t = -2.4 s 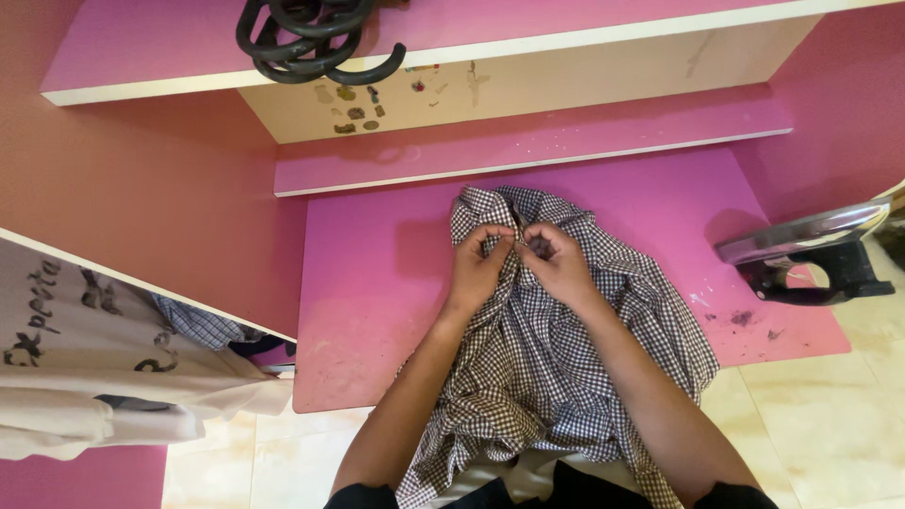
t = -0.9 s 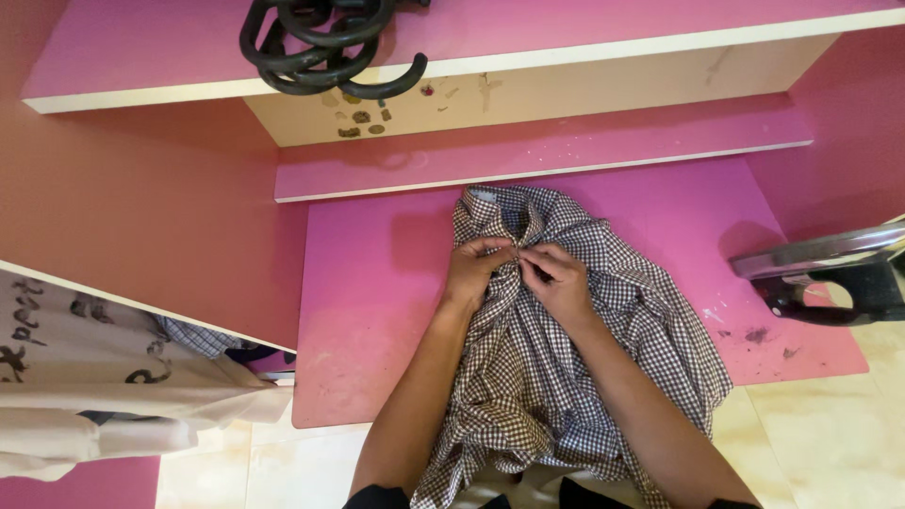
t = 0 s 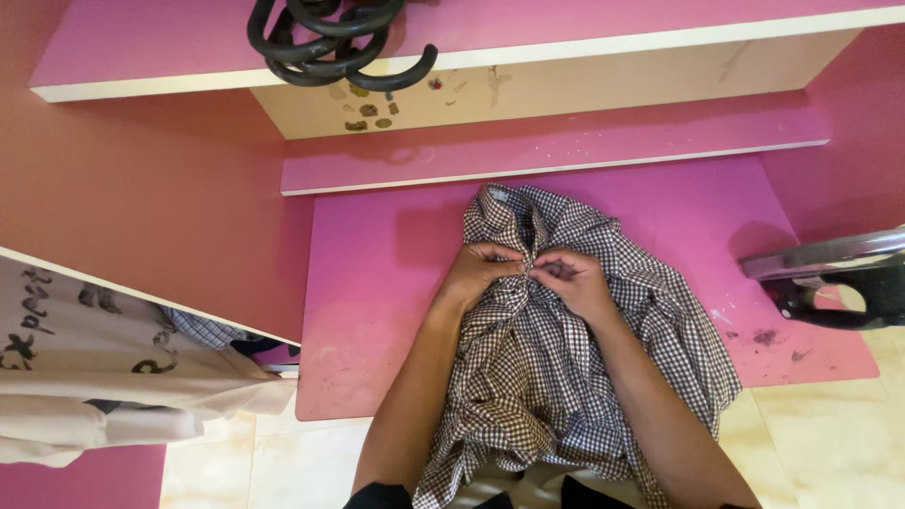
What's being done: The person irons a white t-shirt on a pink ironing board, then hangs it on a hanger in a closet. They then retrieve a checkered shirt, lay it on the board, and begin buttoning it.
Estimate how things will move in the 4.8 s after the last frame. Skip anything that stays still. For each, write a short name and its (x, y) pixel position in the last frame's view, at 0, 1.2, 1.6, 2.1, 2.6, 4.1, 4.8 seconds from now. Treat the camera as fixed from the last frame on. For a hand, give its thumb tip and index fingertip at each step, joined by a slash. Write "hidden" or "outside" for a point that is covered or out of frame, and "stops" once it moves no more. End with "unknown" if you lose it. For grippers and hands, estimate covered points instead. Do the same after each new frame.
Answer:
black and white checkered shirt: (568, 334) (567, 335) (567, 334) (569, 334) (560, 335) (554, 336) (538, 323)
left hand: (520, 265)/(520, 258) (524, 277)/(507, 273) (534, 275)/(527, 259) (526, 260)/(524, 261) (502, 250)/(490, 228) (516, 364)/(508, 347) (414, 248)/(416, 216)
right hand: (535, 273)/(536, 263) (534, 276)/(534, 266) (541, 266)/(543, 257) (536, 268)/(541, 262) (527, 271)/(530, 255) (544, 300)/(557, 306) (534, 246)/(542, 240)

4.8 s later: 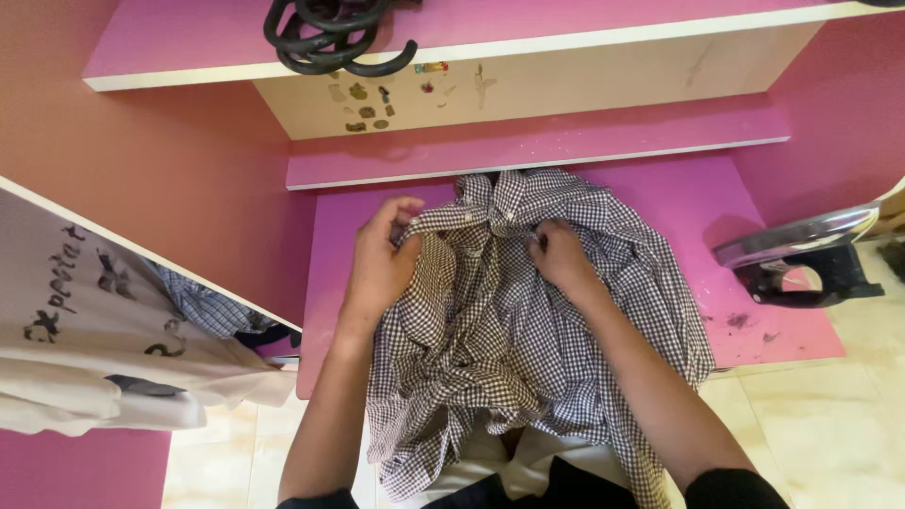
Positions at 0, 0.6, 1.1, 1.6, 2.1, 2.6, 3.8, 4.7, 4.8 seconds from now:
black and white checkered shirt: (534, 314) (542, 316) (546, 321) (544, 319) (547, 317) stops
left hand: (417, 239)/(418, 210) (485, 308)/(485, 301) (483, 286)/(484, 286) (507, 266)/(501, 249) (504, 262)/(501, 254) (525, 256)/(524, 249) (521, 259)/(522, 250) (524, 269)/(523, 262) (521, 265)/(520, 260)
right hand: (532, 244)/(539, 238) (560, 309)/(570, 305) (540, 280)/(540, 266) (523, 277)/(539, 253) (553, 253)/(548, 254) (536, 261)/(537, 258) stops

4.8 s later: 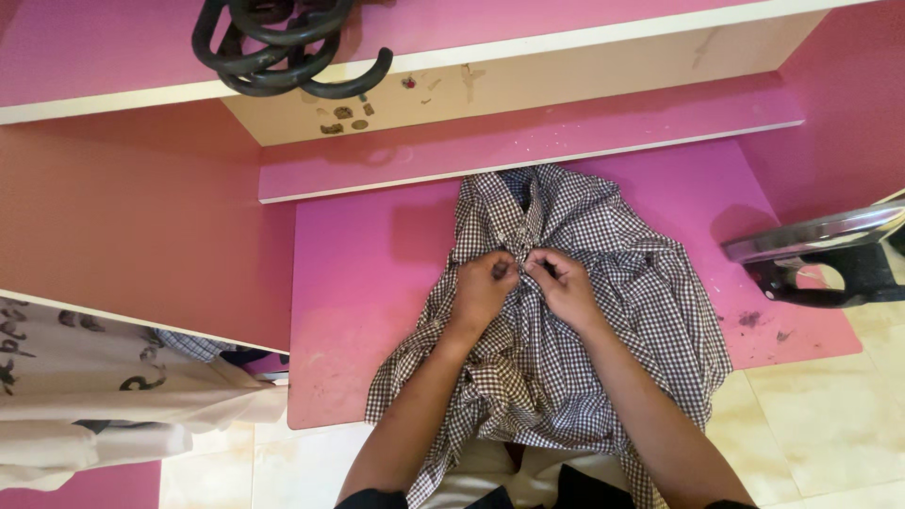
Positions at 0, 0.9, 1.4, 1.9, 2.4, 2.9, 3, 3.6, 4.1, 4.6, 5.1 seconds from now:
left hand: (514, 269)/(512, 263) (484, 311)/(485, 305) (525, 287)/(520, 283) (514, 281)/(511, 274) (523, 288)/(523, 280) (517, 283)/(516, 272) (516, 282)/(515, 272) (519, 286)/(521, 275) (512, 284)/(512, 276) (514, 286)/(511, 283) (515, 288)/(517, 286)
right hand: (530, 267)/(526, 263) (545, 295)/(548, 288) (551, 289)/(545, 271) (535, 298)/(540, 281) (533, 288)/(542, 262) (530, 290)/(540, 266) (532, 294)/(540, 267) (531, 289)/(536, 272) (526, 292)/(531, 274) (525, 295)/(533, 283) (529, 295)/(529, 283)

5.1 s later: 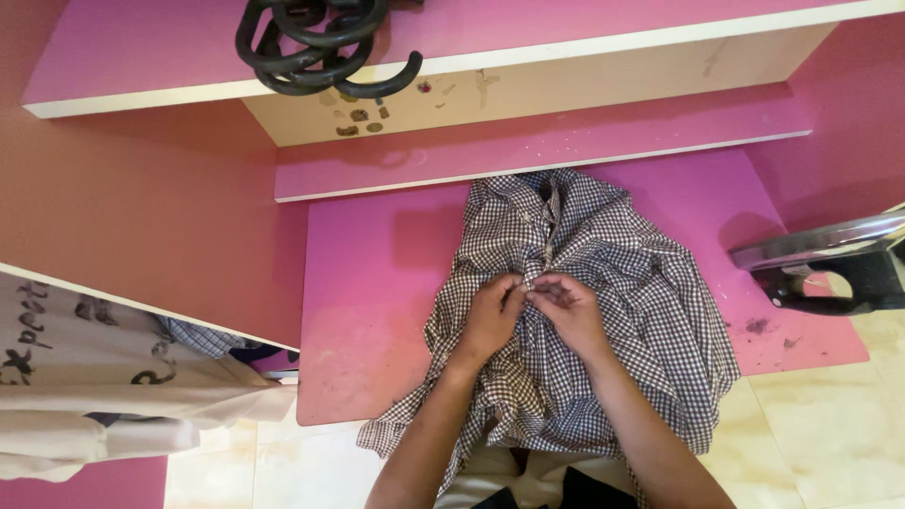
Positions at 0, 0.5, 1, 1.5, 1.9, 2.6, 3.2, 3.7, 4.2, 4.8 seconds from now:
black and white checkered shirt: (568, 317) (568, 317) (563, 314) (568, 297) (568, 292) (568, 289) (566, 287) (561, 290) (560, 293) (569, 298)
left hand: (522, 288)/(524, 287) (486, 336)/(482, 313) (480, 319)/(478, 300) (497, 243)/(488, 235) (488, 250)/(488, 243) (509, 250)/(509, 242) (507, 247)/(508, 240) (509, 253)/(510, 244) (507, 253)/(506, 248) (476, 269)/(481, 265)
right hand: (535, 295)/(535, 284) (574, 340)/(571, 311) (547, 312)/(545, 295) (553, 254)/(541, 237) (563, 267)/(567, 260) (520, 257)/(526, 249) (515, 262)/(522, 246) (519, 260)/(521, 253) (517, 261)/(518, 259) (536, 294)/(536, 270)

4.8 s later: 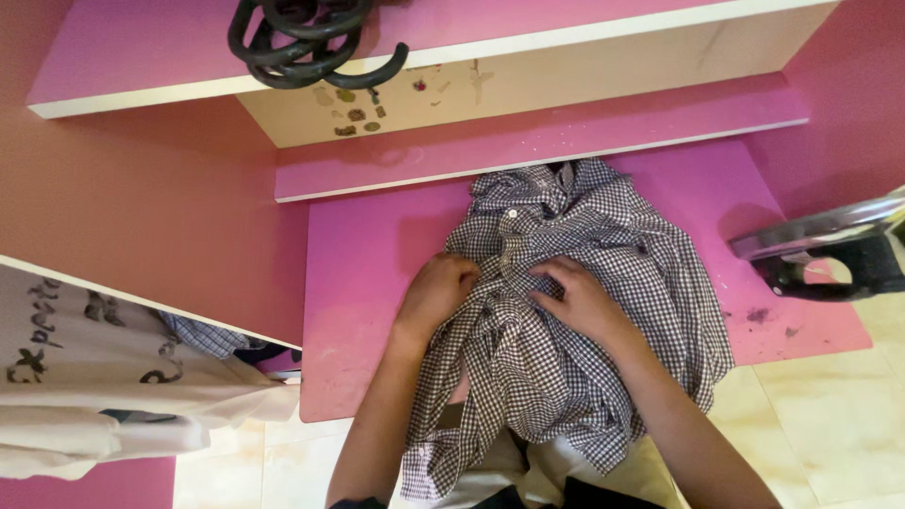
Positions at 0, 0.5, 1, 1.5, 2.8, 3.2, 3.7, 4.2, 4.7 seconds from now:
left hand: (471, 275)/(477, 270) (441, 309)/(441, 308) (505, 295)/(499, 291) (527, 289)/(523, 281) (526, 295)/(525, 283) (525, 294)/(524, 285) (522, 292)/(519, 284) (526, 299)/(523, 292) (529, 297)/(523, 292)
right hand: (532, 298)/(532, 274) (547, 318)/(548, 309) (564, 274)/(557, 269) (538, 282)/(534, 276) (539, 294)/(541, 283) (535, 299)/(538, 287) (539, 300)/(531, 289) (537, 300)/(539, 289) (540, 300)/(540, 289)

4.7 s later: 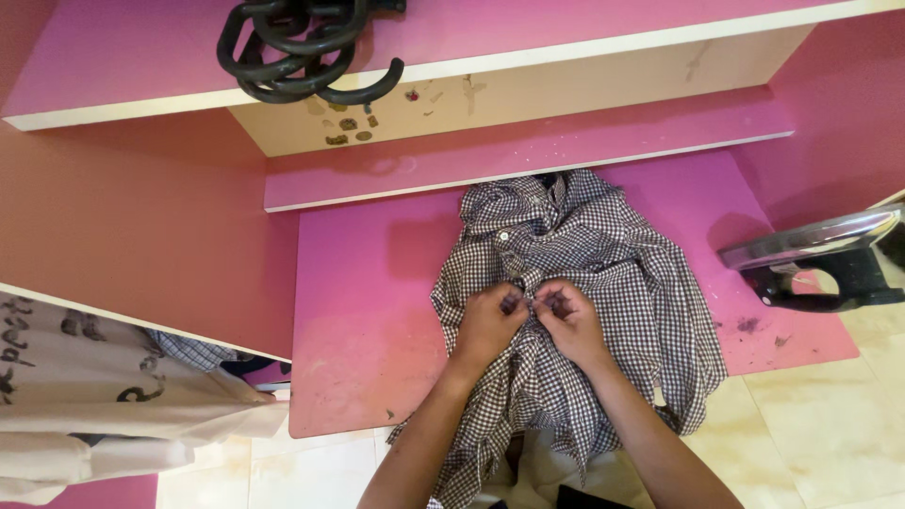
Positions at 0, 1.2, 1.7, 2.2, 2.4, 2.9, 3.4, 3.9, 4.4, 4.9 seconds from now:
left hand: (526, 304)/(521, 298) (454, 324)/(446, 309) (494, 346)/(496, 333) (505, 367)/(502, 365) (508, 367)/(514, 365) (498, 362)/(505, 353) (515, 344)/(516, 332) (523, 331)/(522, 321) (521, 328)/(522, 319) (514, 322)/(510, 319)
right hand: (537, 306)/(538, 296) (531, 335)/(524, 296) (579, 290)/(564, 280) (608, 306)/(610, 297) (606, 314)/(615, 311) (591, 340)/(595, 334) (534, 340)/(539, 331) (534, 332)/(537, 320) (540, 330)/(532, 322) (530, 327)/(527, 323)

